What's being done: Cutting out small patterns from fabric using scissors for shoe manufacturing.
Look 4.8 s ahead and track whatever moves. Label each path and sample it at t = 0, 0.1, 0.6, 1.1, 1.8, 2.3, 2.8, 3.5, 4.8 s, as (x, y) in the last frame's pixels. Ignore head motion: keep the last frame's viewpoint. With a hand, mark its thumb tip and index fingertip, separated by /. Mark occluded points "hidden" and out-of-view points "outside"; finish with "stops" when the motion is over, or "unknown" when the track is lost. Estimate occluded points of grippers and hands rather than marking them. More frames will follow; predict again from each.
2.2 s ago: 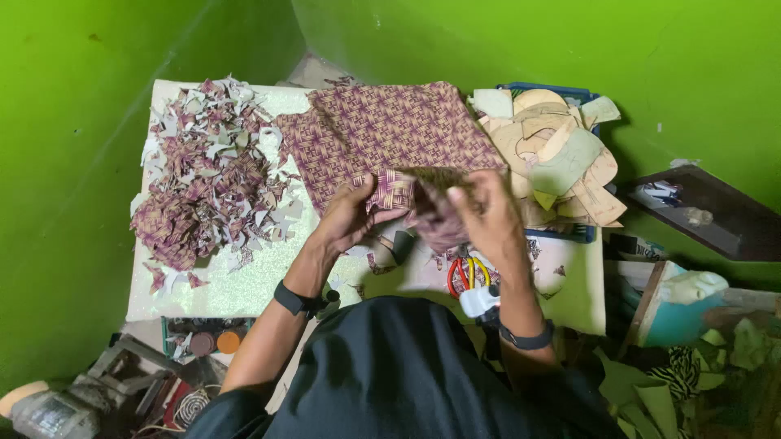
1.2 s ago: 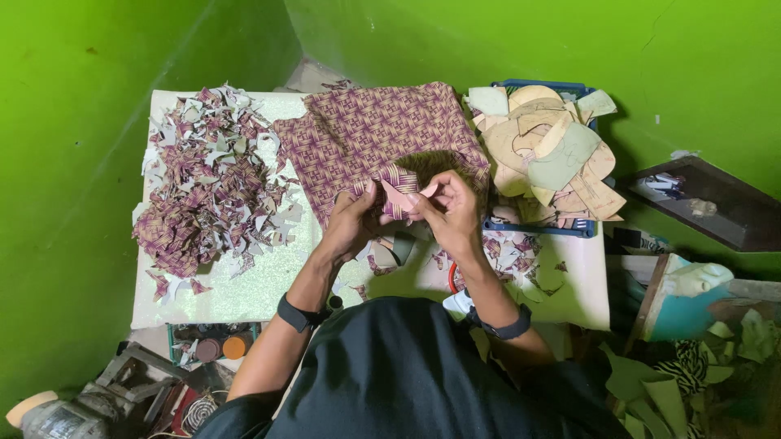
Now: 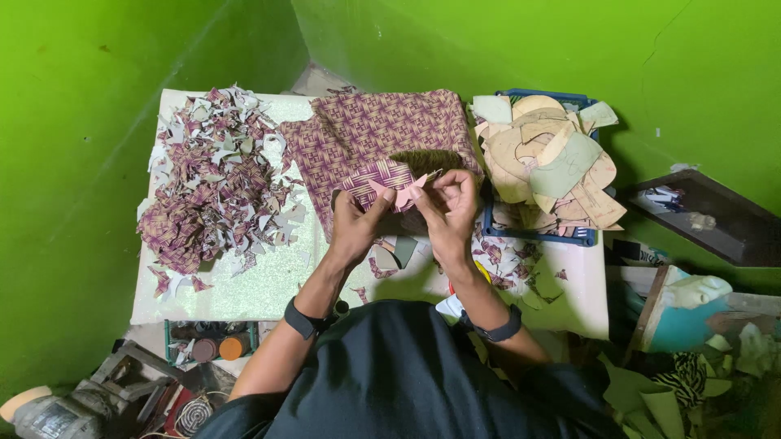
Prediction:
purple patterned fabric sheet: (384, 151) (384, 151) (383, 153) (382, 152) (379, 152) (380, 150) (378, 151) (403, 147) (393, 145)
pink pattern template: (399, 196) (398, 197) (396, 193) (398, 197) (394, 205) (396, 204) (387, 196) (377, 194) (371, 166)
orange and yellow scissors: (477, 273) (477, 273) (477, 273) (477, 273) (477, 273) (477, 273) (477, 273) (466, 260) (490, 244)
left hand: (391, 192)/(394, 202) (391, 193)/(393, 201) (385, 191)/(389, 191) (387, 194)/(388, 198) (395, 206)/(389, 198) (396, 208)/(386, 195) (383, 201)/(375, 183) (375, 197)/(367, 181) (371, 170)/(354, 160)
right hand: (416, 189)/(439, 180) (414, 190)/(439, 178) (395, 212)/(410, 169) (410, 198)/(414, 179) (413, 193)/(414, 189) (414, 196)/(417, 194) (424, 202)/(425, 189) (460, 277)/(476, 273) (468, 262)/(452, 249)

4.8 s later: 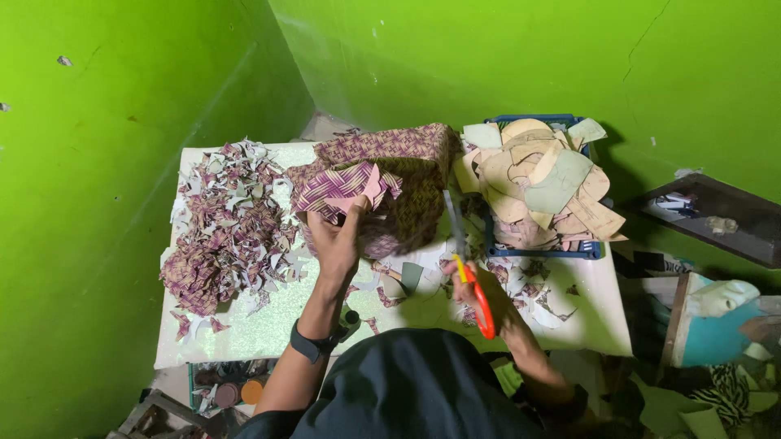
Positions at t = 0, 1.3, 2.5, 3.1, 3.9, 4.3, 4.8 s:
pink pattern template: (360, 198) (358, 205) (368, 212) (368, 214) (368, 216) (367, 224) (366, 229)
orange and yellow scissors: (464, 262) (408, 259) (410, 253) (406, 255) (414, 261) (417, 263) (420, 263)
left hand: (359, 201)/(344, 193) (354, 210)/(342, 202) (361, 219)/(349, 206) (362, 221)/(347, 210) (361, 222)/(359, 216) (359, 226)/(353, 217) (357, 229)/(349, 215)
right hand: (463, 283)/(449, 272) (422, 276)/(404, 288) (428, 271)/(405, 287) (429, 279)/(410, 291) (430, 280)/(424, 295) (441, 288)/(428, 299) (450, 285)/(432, 297)

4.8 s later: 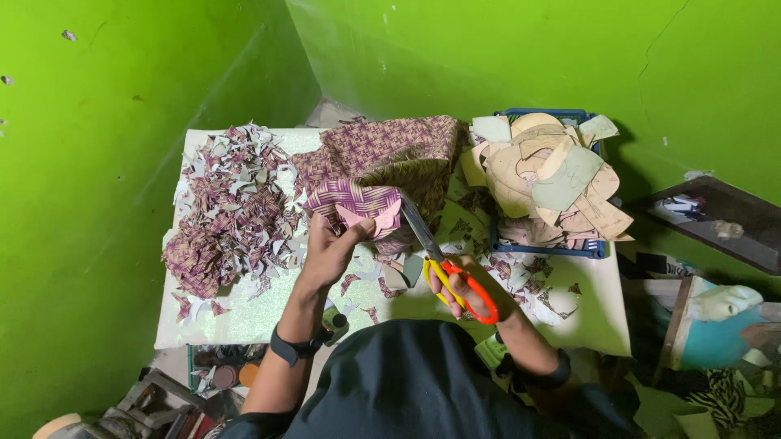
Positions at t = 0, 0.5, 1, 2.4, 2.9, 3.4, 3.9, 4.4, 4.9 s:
purple patterned fabric sheet: (381, 171) (377, 179) (372, 189) stops
pink pattern template: (375, 222) (372, 251) (374, 277) (383, 286) (385, 282) (393, 286) (394, 278) (404, 277) (415, 268)
orange and yellow scissors: (439, 259) (457, 275) (464, 294) (465, 297) (469, 292) (462, 294) (460, 287) (458, 286) (452, 282)
left hand: (366, 222)/(358, 207) (367, 249)/(368, 232) (369, 277)/(384, 250) (377, 292)/(386, 270) (377, 286)/(369, 264) (388, 291)/(373, 268) (391, 282)/(404, 249) (401, 281)/(410, 248) (410, 274)/(409, 248)
right hand: (459, 281)/(439, 292) (476, 306)/(467, 303) (501, 318)/(483, 311) (496, 333)/(481, 305) (491, 325)/(484, 298) (489, 330)/(473, 304) (491, 326)/(477, 299) (482, 324)/(463, 284) (477, 318)/(460, 301)

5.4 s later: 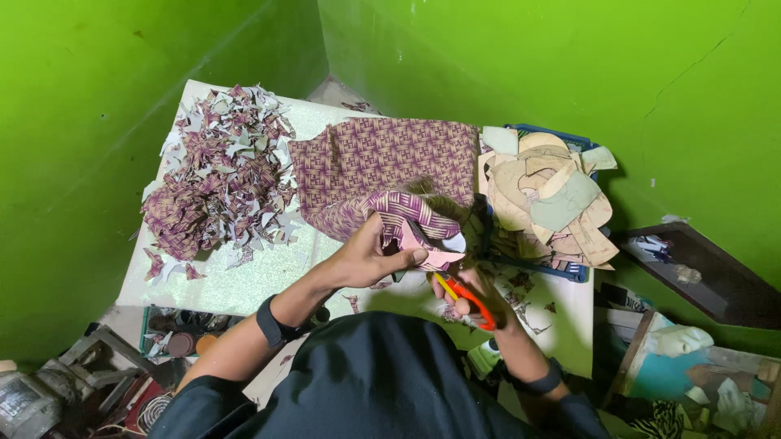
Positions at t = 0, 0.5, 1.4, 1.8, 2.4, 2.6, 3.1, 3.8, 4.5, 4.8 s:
pink pattern template: (427, 254) (432, 253) (406, 272) (397, 277) (380, 278) (376, 283) (373, 285) (381, 277) (317, 203) (272, 215)
orange and yellow scissors: (444, 272) (440, 271) (452, 272) (456, 272) (462, 266) (461, 268) (461, 273) (444, 287) (415, 238) (355, 213)
left hand: (423, 254)/(425, 230) (427, 254)/(425, 243) (401, 278)/(394, 252) (393, 284)/(396, 269) (371, 276)/(394, 259) (373, 284)/(396, 270) (376, 288)/(391, 279) (380, 276)/(404, 269) (315, 206)/(311, 164) (258, 219)/(248, 171)
right hand: (466, 310)/(443, 297) (464, 306)/(434, 295) (495, 301)/(444, 286) (492, 300)/(457, 291) (488, 309)/(472, 275) (489, 310)/(475, 277) (503, 309)/(467, 281) (453, 282)/(449, 307) (380, 256)/(392, 256) (306, 235)/(325, 230)

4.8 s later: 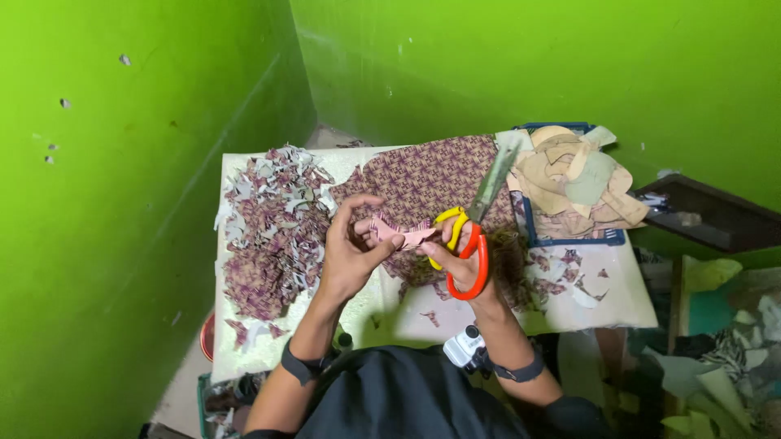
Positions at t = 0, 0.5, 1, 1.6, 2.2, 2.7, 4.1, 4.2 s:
pink pattern template: (402, 237) (372, 250) (358, 264) (351, 258) (303, 232) (308, 239) (316, 243) (324, 246)
orange and yellow scissors: (472, 217) (441, 227) (411, 237) (406, 242) (390, 283) (378, 297) (385, 293) (384, 294)
left hand: (399, 240)/(380, 201) (362, 253)/(350, 219) (352, 271)/(354, 262) (349, 260)/(346, 245) (304, 239)/(290, 224) (306, 247)/(290, 232) (317, 250)/(300, 238) (323, 253)/(307, 241)
right hand: (429, 248)/(446, 239) (396, 244)/(412, 237) (368, 255)/(386, 243) (367, 257)/(384, 247) (374, 312)/(378, 278) (367, 333)/(369, 297) (380, 335)/(379, 306) (379, 334)/(375, 303)

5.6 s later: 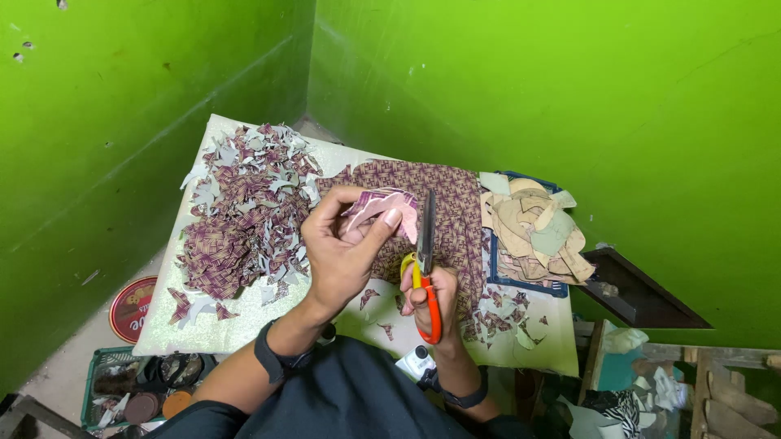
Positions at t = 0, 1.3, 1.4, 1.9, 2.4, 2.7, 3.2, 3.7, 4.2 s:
pink pattern template: (393, 210) (392, 220) (392, 220) (404, 227) (403, 229) (402, 242) (403, 248) (393, 226) (392, 223)
orange and yellow scissors: (425, 271) (421, 278) (421, 278) (423, 272) (426, 273) (459, 259) (466, 257) (444, 265) (412, 279)
left hand: (391, 215)/(378, 203) (393, 225)/(388, 207) (393, 225)/(387, 204) (406, 232)/(401, 216) (401, 230)/(397, 213) (405, 249)/(402, 233) (401, 258)/(403, 247) (390, 234)/(385, 219) (390, 231)/(386, 217)
right hand: (419, 300)/(404, 289) (422, 307)/(410, 295) (420, 306)/(411, 294) (422, 304)/(402, 283) (419, 300)/(408, 289) (427, 272)/(429, 263) (419, 262)/(436, 255) (421, 278)/(423, 269) (407, 301)/(396, 285)

